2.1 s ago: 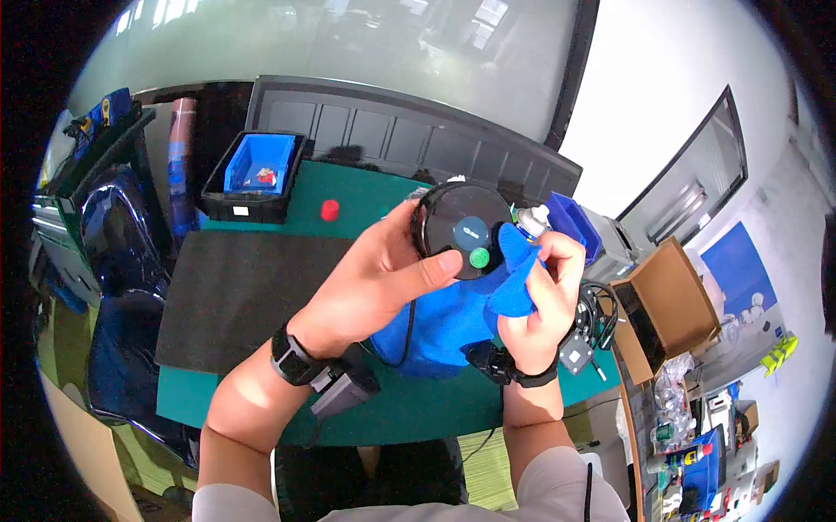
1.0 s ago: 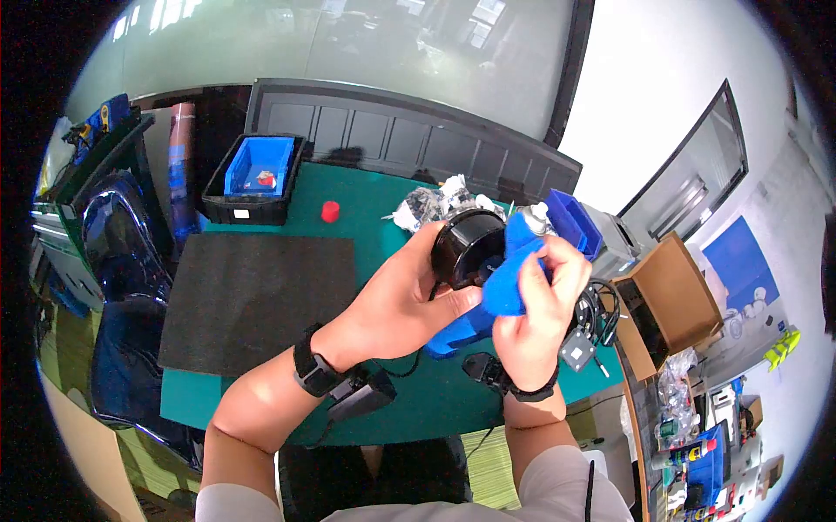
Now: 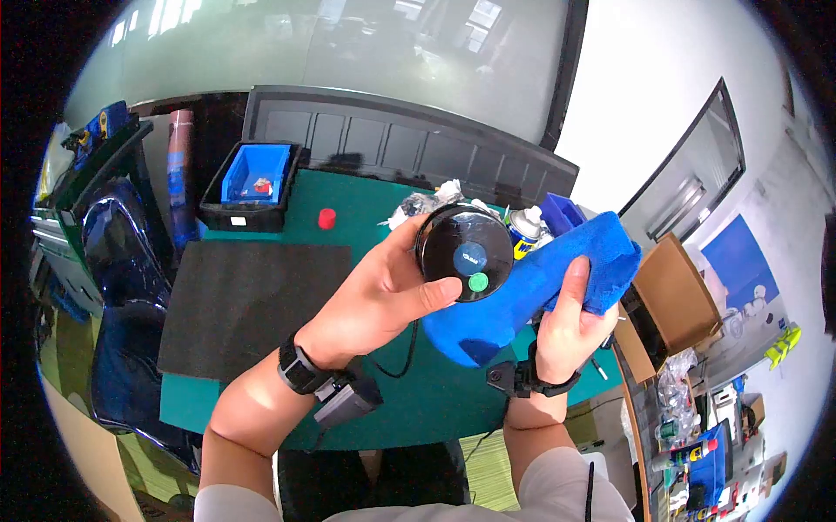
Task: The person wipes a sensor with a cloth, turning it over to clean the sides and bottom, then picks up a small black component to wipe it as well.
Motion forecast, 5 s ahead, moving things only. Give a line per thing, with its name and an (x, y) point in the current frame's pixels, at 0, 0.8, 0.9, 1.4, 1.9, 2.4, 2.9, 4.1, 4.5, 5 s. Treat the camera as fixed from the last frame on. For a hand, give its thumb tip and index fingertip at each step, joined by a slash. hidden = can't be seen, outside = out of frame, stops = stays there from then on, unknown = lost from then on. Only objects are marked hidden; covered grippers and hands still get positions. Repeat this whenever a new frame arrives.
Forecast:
round black lidar sensor with cable: (464, 252) (448, 230) (446, 227) (449, 232) (440, 225) (443, 233) (439, 233) (444, 242) (438, 235) (414, 215)
blue microfiber cloth: (536, 284) (493, 297) (492, 296) (489, 296) (476, 305) (471, 296) (475, 291) (483, 289) (488, 289) (470, 269)
left hand: (465, 286)/(461, 215) (447, 263)/(441, 192) (448, 263)/(440, 190) (449, 267)/(443, 194) (443, 256)/(436, 192) (450, 263)/(434, 203) (452, 273)/(422, 194) (454, 275)/(429, 194) (447, 267)/(423, 189) (423, 241)/(393, 161)
right hand: (569, 265)/(586, 241) (517, 270)/(520, 252) (516, 274)/(517, 253) (514, 293)/(518, 253) (534, 290)/(519, 226) (497, 264)/(516, 219) (480, 273)/(500, 232) (528, 229)/(512, 217) (572, 248)/(542, 213) (509, 240)/(521, 226)

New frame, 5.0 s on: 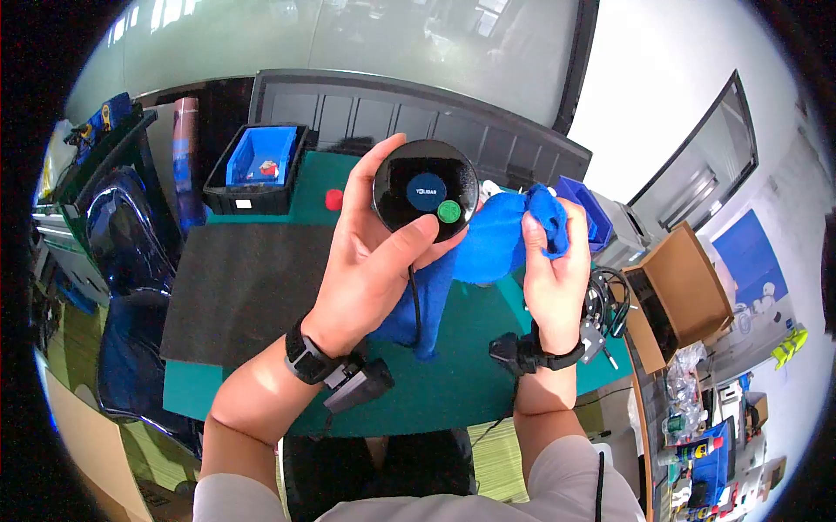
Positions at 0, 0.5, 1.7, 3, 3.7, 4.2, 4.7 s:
round black lidar sensor with cable: (425, 191) (441, 200) (459, 215) (455, 211) (464, 226) stops
blue microfiber cloth: (483, 251) (502, 279) (505, 287) (499, 285) (489, 294) (484, 303) (488, 301)
left hand: (434, 218)/(401, 134) (433, 208)/(460, 190) (464, 241)/(455, 185) (465, 250)/(451, 191) (478, 270)/(455, 192) (475, 264)/(455, 192) (475, 264)/(456, 199)
right hand: (524, 220)/(537, 206) (541, 229)/(532, 212) (529, 243)/(553, 221) (528, 246)/(535, 231) (513, 234)/(525, 201) (499, 260)/(511, 225) (503, 255)/(515, 231)

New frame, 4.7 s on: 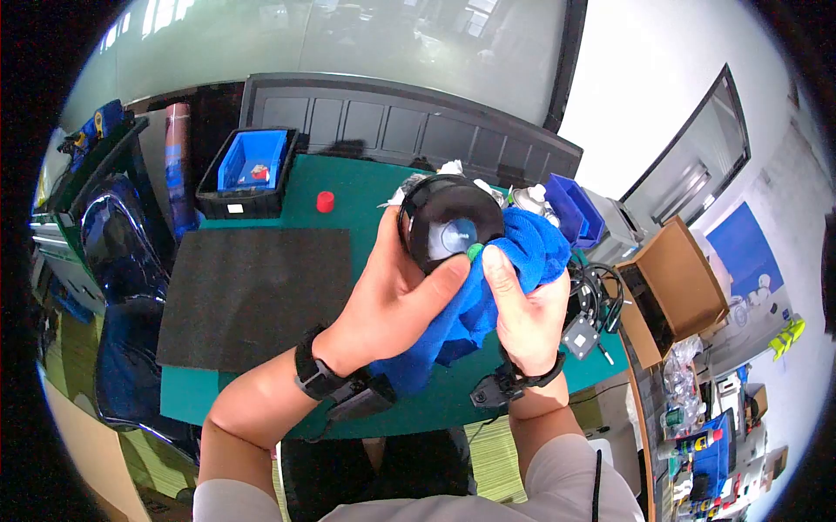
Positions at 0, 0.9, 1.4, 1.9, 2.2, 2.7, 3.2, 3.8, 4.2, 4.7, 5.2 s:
round black lidar sensor with cable: (452, 224) (461, 230) (465, 246) (466, 263) (466, 255) (463, 269) (457, 270) (454, 270) (460, 265) (470, 249) (468, 247)
blue microfiber cloth: (477, 298) (510, 278) (496, 298) (496, 292) (498, 298) (489, 299) (477, 295) (475, 296) (484, 319) (497, 323) (529, 305)
left hand: (463, 261)/(442, 198) (470, 266)/(456, 199) (477, 291)/(463, 217) (468, 313)/(450, 244) (472, 294)/(448, 238) (466, 316)/(452, 257) (455, 318)/(444, 249) (463, 317)/(447, 254) (464, 312)/(450, 251) (476, 288)/(467, 221) (475, 286)/(474, 210)
right hand: (490, 251)/(502, 227) (537, 247)/(541, 201) (515, 246)/(519, 212) (484, 260)/(500, 225) (511, 241)/(508, 216) (489, 261)/(503, 213) (471, 265)/(496, 216) (468, 270)/(490, 225) (486, 268)/(494, 226) (616, 230)/(566, 209) (632, 235)/(587, 206)

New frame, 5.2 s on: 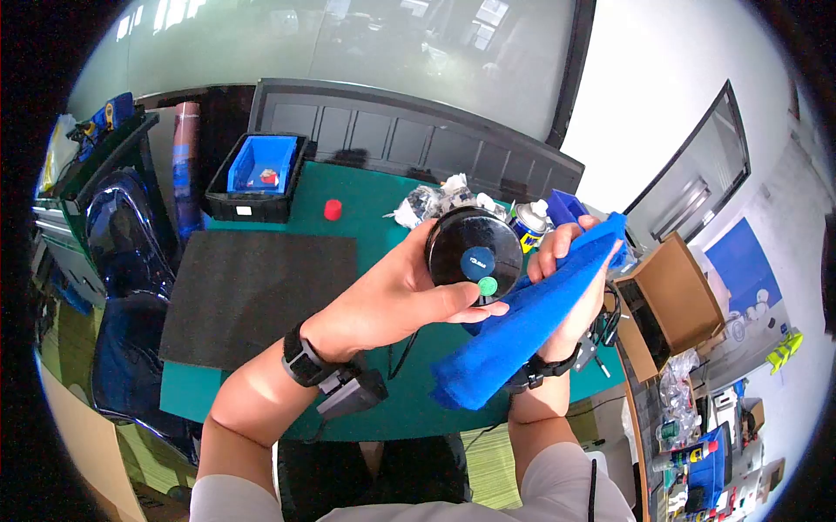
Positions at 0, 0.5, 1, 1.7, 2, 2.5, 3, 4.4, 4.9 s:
round black lidar sensor with cable: (474, 256) (472, 248) (472, 247) (477, 256) (476, 259) (461, 239) (455, 234) (437, 219) (435, 225)
blue microfiber cloth: (529, 313) (518, 311) (505, 300) (463, 326) (471, 331) (512, 318) (493, 306) (502, 264) (498, 275)
left hand: (480, 292)/(481, 222) (485, 308)/(482, 217) (480, 306)/(466, 203) (455, 296)/(467, 206) (459, 297)/(461, 207) (485, 287)/(448, 183) (482, 284)/(432, 178) (466, 260)/(412, 171) (464, 264)/(409, 184)
right hand: (628, 248)/(586, 220) (590, 232)/(549, 223) (551, 251)/(543, 232) (447, 298)/(496, 210) (462, 300)/(491, 212) (625, 267)/(564, 244) (520, 247)/(515, 252) (535, 235)/(521, 243) (567, 250)/(560, 225)

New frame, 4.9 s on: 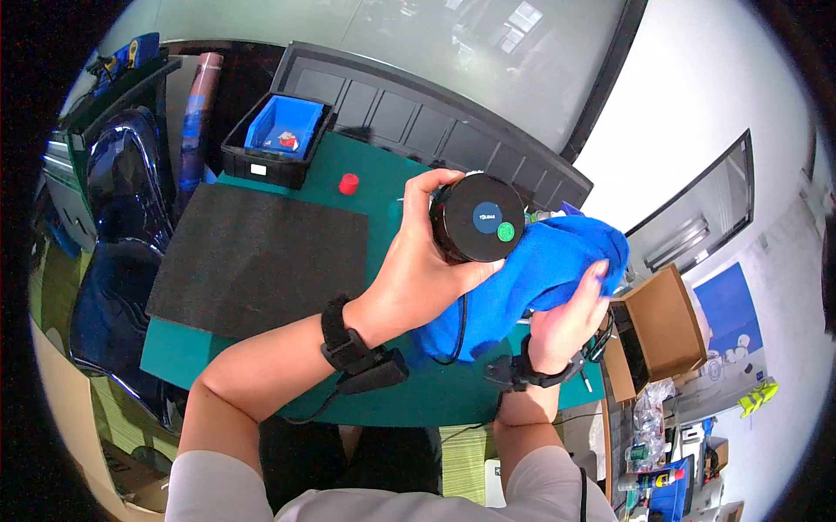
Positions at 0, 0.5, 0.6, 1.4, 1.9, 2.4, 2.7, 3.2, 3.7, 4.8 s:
round black lidar sensor with cable: (478, 218) (475, 211) (479, 215) (504, 247) (510, 248) (518, 248) (517, 256) (519, 265) (536, 293) (530, 313)
blue microfiber cloth: (522, 277) (516, 270) (520, 275) (567, 260) (573, 263) (573, 263) (575, 268) (570, 258) (553, 240) (574, 280)
left hand: (498, 260)/(460, 172) (492, 254)/(464, 158) (496, 257)/(465, 158) (519, 306)/(511, 190) (516, 301)/(520, 190) (503, 250)/(512, 190) (490, 236)/(522, 207) (521, 348)/(524, 200) (492, 323)/(533, 219) (521, 359)/(521, 262)
right hand: (593, 264)/(587, 239) (493, 283)/(499, 277) (491, 290)/(491, 275) (553, 271)/(564, 231) (546, 274)/(571, 226) (559, 267)/(572, 233) (553, 276)/(569, 241) (493, 297)/(568, 219) (582, 273)/(573, 237) (546, 362)/(520, 258)

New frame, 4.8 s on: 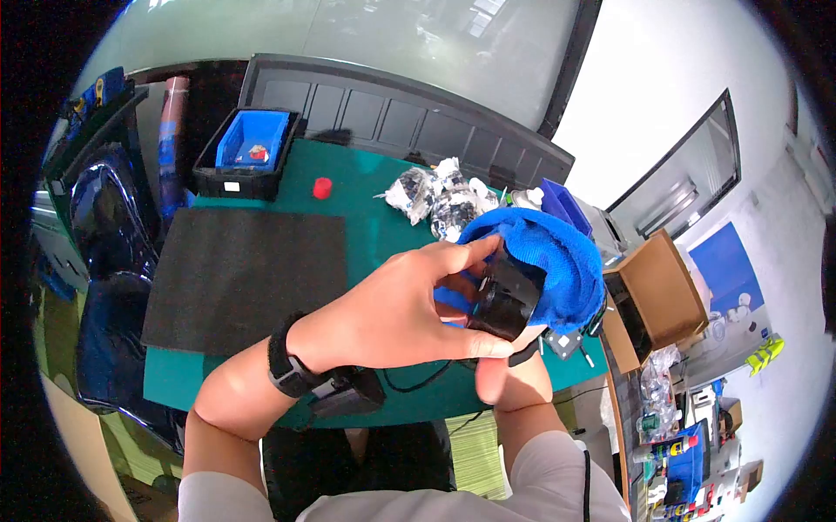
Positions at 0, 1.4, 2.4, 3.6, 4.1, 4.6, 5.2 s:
round black lidar sensor with cable: (506, 298) (474, 355) (480, 327) (448, 267) (474, 239) (466, 263) (457, 293)
blue microfiber cloth: (549, 258) (479, 309) (475, 270) (459, 234) (444, 267) (452, 262) (454, 263)
left hand: (498, 347)/(492, 246) (484, 356)/(491, 315) (488, 288)/(506, 281) (433, 219)/(454, 264) (475, 249)/(449, 207) (461, 262)/(448, 240) (459, 267)/(459, 252)
right hand: (527, 348)/(491, 242) (442, 366)/(467, 298) (452, 365)/(513, 247) (474, 273)/(485, 210) (542, 235)/(505, 191) (482, 305)/(475, 234) (520, 281)/(498, 203)

